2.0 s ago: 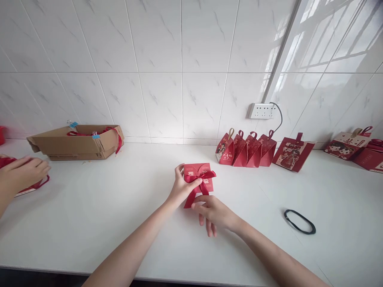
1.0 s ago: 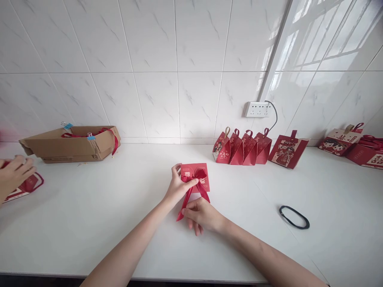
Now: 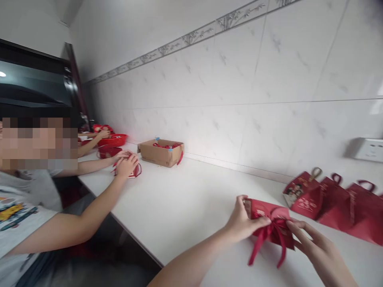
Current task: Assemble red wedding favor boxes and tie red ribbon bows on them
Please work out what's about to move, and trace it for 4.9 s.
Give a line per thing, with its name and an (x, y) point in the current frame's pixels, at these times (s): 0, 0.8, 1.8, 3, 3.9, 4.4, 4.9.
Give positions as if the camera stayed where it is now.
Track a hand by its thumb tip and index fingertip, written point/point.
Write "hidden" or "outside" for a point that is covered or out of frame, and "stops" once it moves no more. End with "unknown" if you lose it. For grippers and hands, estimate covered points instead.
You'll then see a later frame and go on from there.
red favor box with ribbon bow: (271, 224) (268, 215) (264, 217) (274, 213) (275, 214) (277, 213) (275, 219)
left hand: (272, 223)/(248, 199) (259, 207)/(248, 213) (270, 218)/(250, 199) (272, 231)/(254, 197) (274, 240)/(284, 224) (271, 237)/(280, 239) (244, 210)/(238, 216)
right hand: (286, 220)/(283, 228) (293, 218)/(294, 231) (279, 246)/(287, 202) (279, 232)/(298, 205) (283, 233)/(296, 205) (284, 230)/(298, 206) (287, 228)/(297, 210)

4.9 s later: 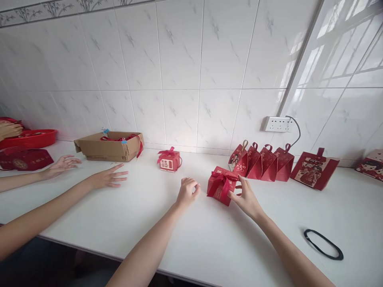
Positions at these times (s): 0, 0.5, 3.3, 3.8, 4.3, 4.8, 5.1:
red favor box with ribbon bow: (222, 186) (221, 189) outside hidden hidden hidden hidden
left hand: (199, 185)/(195, 192) (197, 180)/(191, 190) (193, 178)/(190, 177) (183, 176)/(184, 179) (180, 177)/(183, 185) (183, 175)/(183, 180) (187, 180)/(183, 189)
right hand: (228, 190)/(234, 175) (226, 191)/(231, 177) outside (200, 193)/(198, 197) unknown

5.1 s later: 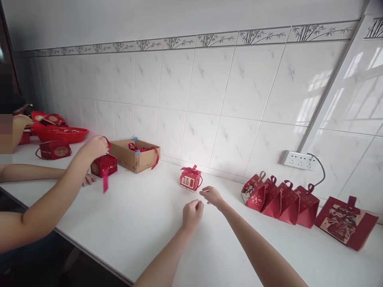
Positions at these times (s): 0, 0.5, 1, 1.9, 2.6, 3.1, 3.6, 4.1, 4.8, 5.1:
red favor box with rope handle: (190, 179) (190, 180) (199, 191) (231, 230) (236, 237) (239, 239) (237, 237) (237, 238) (238, 239) (236, 241)
red satin ribbon: (192, 171) (191, 172) (201, 182) (233, 215) (243, 224) (263, 223) (242, 213) (241, 220) (237, 224) (235, 226)
left hand: (199, 201)/(195, 211) (211, 218)/(203, 221) (209, 217)/(202, 218) (219, 202)/(220, 200) (232, 223)/(227, 209) (234, 224)/(228, 212) (228, 211)/(226, 213) (232, 223)/(233, 222) (227, 217)/(236, 225) (229, 220)/(236, 226)
right hand: (199, 190)/(201, 191) (191, 185)/(198, 171) unknown

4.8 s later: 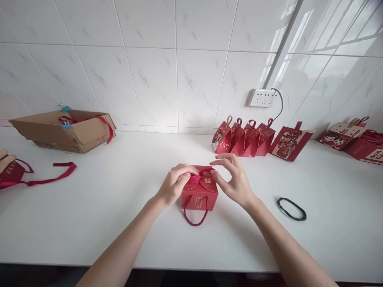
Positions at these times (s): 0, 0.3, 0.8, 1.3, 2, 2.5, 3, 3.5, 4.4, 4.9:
red favor box with rope handle: (199, 191) (197, 193) stops
red satin ribbon: (197, 177) (196, 179) (201, 181) (204, 182) (220, 187) (187, 201) (187, 199) (186, 202) stops
left hand: (189, 173)/(200, 177) (191, 176)/(199, 178) (191, 179)/(202, 180) (192, 181)/(201, 180) (192, 180)/(200, 181) (191, 178)/(200, 180) (191, 178)/(200, 180) (190, 179)/(199, 181) (191, 179)/(200, 181) (192, 176)/(200, 182)
right hand: (212, 171)/(209, 168) (201, 183)/(196, 178) (210, 192)/(214, 198) (209, 183)/(224, 184) (223, 178)/(220, 193) outside (212, 229)/(226, 247) (210, 229)/(223, 247) (211, 227)/(225, 243) (211, 223)/(228, 239)

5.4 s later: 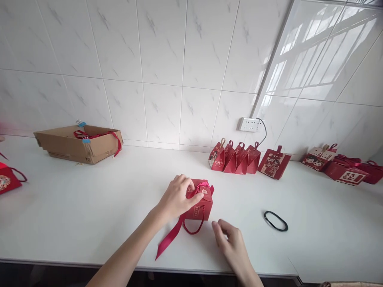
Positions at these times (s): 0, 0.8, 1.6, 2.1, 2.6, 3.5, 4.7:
red satin ribbon: (181, 218) (184, 201) (185, 199) (187, 199) (188, 197) (192, 199) (198, 198)
left hand: (200, 194)/(192, 195) (193, 187)/(195, 190) (193, 185)/(196, 191) (196, 189)/(195, 194) (196, 187)/(195, 190) (195, 189)/(194, 192) (191, 181)/(193, 185)
right hand: (214, 220)/(224, 240) (203, 187)/(201, 196) (201, 188)/(200, 192) (201, 188)/(202, 192) (204, 187)/(202, 191) (204, 188)/(203, 191) (201, 187)/(199, 193)

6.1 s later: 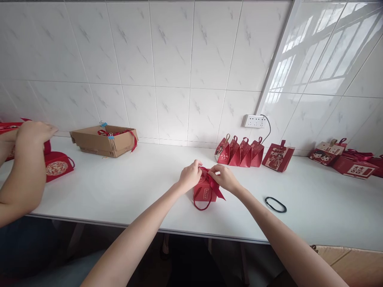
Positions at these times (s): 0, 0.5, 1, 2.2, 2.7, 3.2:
red satin ribbon: (208, 175) (208, 176) (206, 171) (195, 152) (197, 153) (202, 151)
left hand: (198, 169)/(202, 167) (200, 170)/(202, 169) (197, 160)/(200, 167) (194, 139)/(202, 142) (197, 138)/(205, 142) (208, 136)/(210, 139)
right hand: (210, 172)/(209, 176) (212, 172)/(211, 177) (212, 172)/(211, 176) (216, 165)/(217, 168) (227, 143)/(226, 149) (214, 134)/(213, 135)

